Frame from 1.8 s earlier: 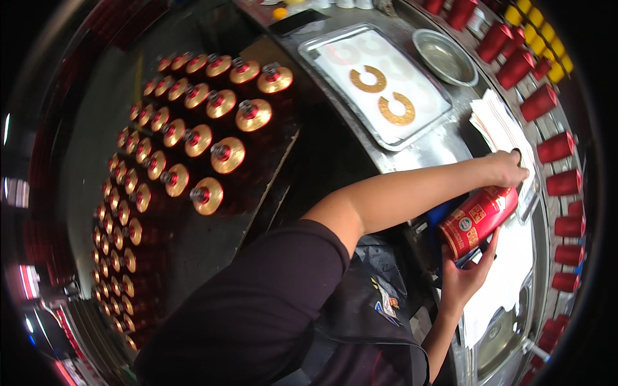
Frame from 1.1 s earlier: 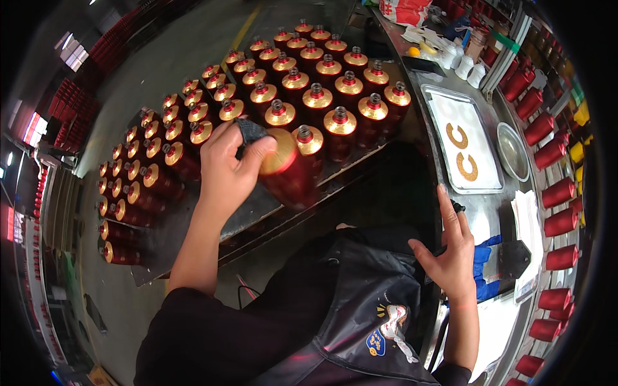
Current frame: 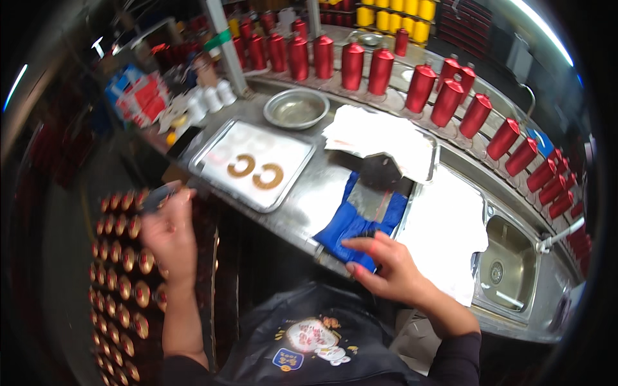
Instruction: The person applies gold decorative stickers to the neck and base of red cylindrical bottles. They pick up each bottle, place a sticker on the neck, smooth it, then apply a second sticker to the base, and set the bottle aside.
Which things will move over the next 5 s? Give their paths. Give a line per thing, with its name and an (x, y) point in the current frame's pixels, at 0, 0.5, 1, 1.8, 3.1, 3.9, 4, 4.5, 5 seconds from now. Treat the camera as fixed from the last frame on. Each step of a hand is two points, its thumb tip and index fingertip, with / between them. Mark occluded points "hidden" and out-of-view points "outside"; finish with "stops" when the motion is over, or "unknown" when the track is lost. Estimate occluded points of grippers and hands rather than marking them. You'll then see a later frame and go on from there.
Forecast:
red metallic bottle: (299, 60) (311, 57) (311, 68) (304, 120) (315, 138) (312, 138) (312, 138) (312, 138) (319, 155)
gold C-shaped sticker: (241, 166) (241, 166) (241, 166) (241, 166) (225, 156) (256, 162) (265, 183) (329, 160) (331, 162)
dark blue flat scraper: hidden hidden hidden hidden hidden (292, 249) (291, 241) (334, 196) (340, 188)
left hand: (179, 204)/(173, 196) (309, 32)/(283, 33) (285, 47)/(291, 49) (315, 116)/(310, 122) (215, 153)/(207, 148) (249, 155)/(241, 142) (259, 164)/(251, 146) (300, 141)/(291, 129) (301, 138)/(310, 132)
right hand: (354, 270)/(350, 246) (424, 269)/(429, 256) (408, 252)/(413, 240) (319, 188)/(345, 143) (311, 189)/(340, 143) (278, 208)/(275, 208) (279, 201)/(274, 205) (340, 165)/(348, 140) (347, 152)/(361, 135)

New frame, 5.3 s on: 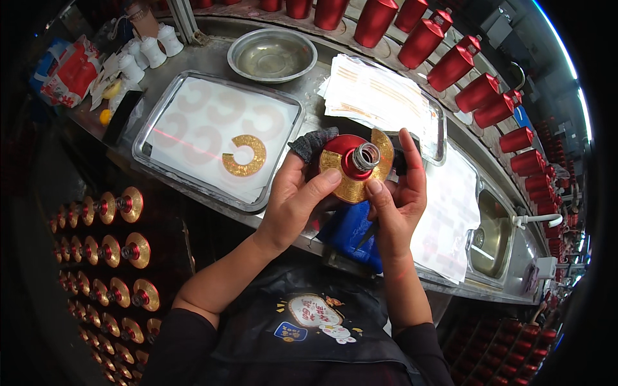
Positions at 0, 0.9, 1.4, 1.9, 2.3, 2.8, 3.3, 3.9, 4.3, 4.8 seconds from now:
red metallic bottle: (348, 169) (345, 160) (346, 164) (346, 161) (345, 164) (341, 168) (341, 171) (336, 175) stops
gold C-shaped sticker: (353, 184) (355, 167) (356, 172) (348, 167) (349, 176) (352, 173) (357, 181) (349, 184) (345, 181) (344, 177)
dark blue flat scraper: (368, 234) (369, 222) (368, 226) (372, 221) (371, 222) (378, 215) (373, 218) (372, 220) (365, 238) (377, 232)
left hand: (334, 171)/(336, 133) (337, 168)/(332, 127) (342, 172)/(333, 130) (348, 200)/(337, 162) (346, 204)/(333, 174) (355, 216)/(348, 174) (347, 215)/(338, 133) (333, 222)/(342, 142) (342, 191)/(337, 144) (344, 195)/(343, 146)
right hand: (370, 177)/(398, 132) (369, 172)/(396, 128) (365, 175)/(394, 129) (367, 171)/(400, 125) (367, 168)/(397, 122) (378, 157)/(385, 119) (361, 169)/(377, 119) (361, 173)/(381, 123) (352, 192)/(360, 157) (354, 189)/(351, 162)

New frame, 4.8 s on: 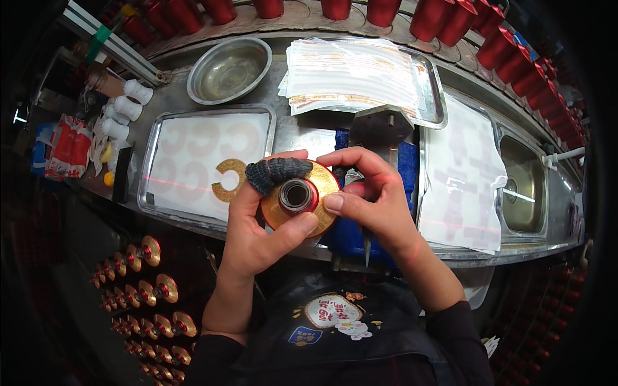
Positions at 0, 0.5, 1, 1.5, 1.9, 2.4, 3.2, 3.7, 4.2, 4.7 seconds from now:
red metallic bottle: (299, 198) (301, 200) (300, 202) (310, 193) (313, 179) (319, 181) (319, 187) (325, 185) (306, 191) (313, 193)
gold C-shaped sticker: (302, 204) (302, 210) (298, 214) (309, 203) (317, 185) (325, 187) (320, 191) (323, 195) (305, 199) (311, 201)
dark blue flat scraper: (367, 246) (353, 225) (373, 176) (327, 236) (324, 208) (328, 208) (328, 214) (315, 245) (357, 200) (344, 130)
left hand: (311, 220)/(302, 160) (296, 223)/(288, 159) (300, 235)/(291, 162) (319, 234)/(294, 166) (348, 211)/(293, 165) (348, 206)/(299, 151) (350, 223)/(305, 152) (353, 214)/(290, 169) (330, 232)/(291, 168) (313, 246)/(300, 147)
right hand: (329, 205)/(325, 170) (346, 216)/(355, 190) (355, 176)/(365, 157) (337, 256)/(320, 251) (341, 233)/(314, 234) (342, 226)/(320, 224) (340, 234)/(323, 230) (319, 260)/(305, 248) (344, 200)/(349, 182) (322, 142)/(330, 123)

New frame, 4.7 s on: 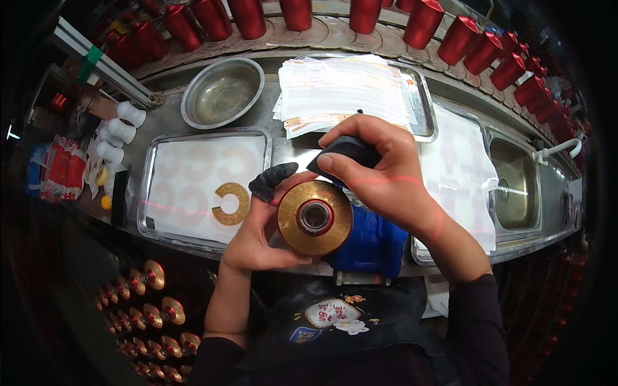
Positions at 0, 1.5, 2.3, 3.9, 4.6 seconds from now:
red metallic bottle: (315, 219) (325, 203) (378, 239) (376, 219) (376, 219)
gold C-shaped sticker: (315, 229) (327, 212) (386, 179) (380, 164) hidden
dark blue flat scraper: (343, 159) (322, 268) hidden (440, 138) (438, 227)
left hand: (317, 268)/(299, 173) (354, 225)/(294, 193) (407, 221)/(360, 178) (403, 84)/(396, 63) (349, 271)/(333, 259)
right hand: (323, 172)/(329, 153) (345, 265)/(326, 271) (393, 261)/(405, 220) (414, 108)/(403, 83) (398, 274)/(404, 277)

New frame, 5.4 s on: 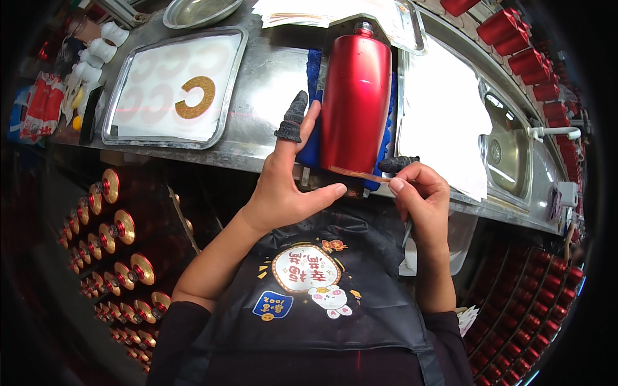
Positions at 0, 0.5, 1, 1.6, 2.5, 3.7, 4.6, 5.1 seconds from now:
red metallic bottle: (355, 104) (355, 103) (354, 103) (353, 103) (349, 102) stops
thin gold strip sticker: (359, 175) (364, 174) (365, 175) (358, 174) (355, 175) (347, 168) stops
dark blue flat scraper: (408, 232) (409, 233) (408, 234) (404, 233) (399, 232) (386, 218) (397, 227) (391, 220)
left hand: (337, 184)/(316, 107) (331, 159)/(304, 100) (334, 161)/(308, 102) (315, 149)/(297, 98) (322, 190)/(319, 165) (336, 183)/(351, 172) (313, 187)/(312, 167) (334, 178)/(362, 160)
right hand: (392, 181)/(395, 186) (399, 181)/(401, 189) (399, 184)/(399, 191) (392, 184)/(396, 192) (388, 180)/(391, 188) (371, 170)/(375, 175) (380, 177)/(386, 182) (374, 172)/(378, 175)

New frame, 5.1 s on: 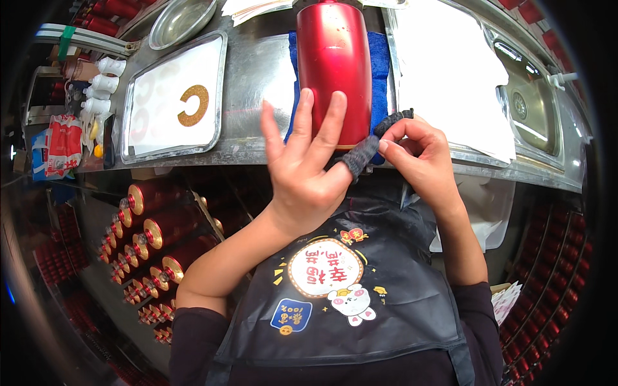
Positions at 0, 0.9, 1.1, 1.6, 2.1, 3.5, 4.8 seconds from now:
dark blue flat scraper: (407, 196) (409, 197) (402, 197) (417, 212) (412, 200) (404, 201) (358, 208)
left hand: (338, 158)/(360, 134) (334, 167)/(333, 154) (347, 151)/(347, 124) (317, 178)/(304, 150) (332, 163)/(346, 149) (326, 162)/(307, 120) (320, 147)/(302, 105)
right hand: (379, 145)/(385, 148) (379, 148)/(386, 151) (374, 151)/(381, 149) (386, 160)/(394, 162) (380, 149)/(386, 153) (371, 152)/(377, 155) (334, 149)/(370, 139)

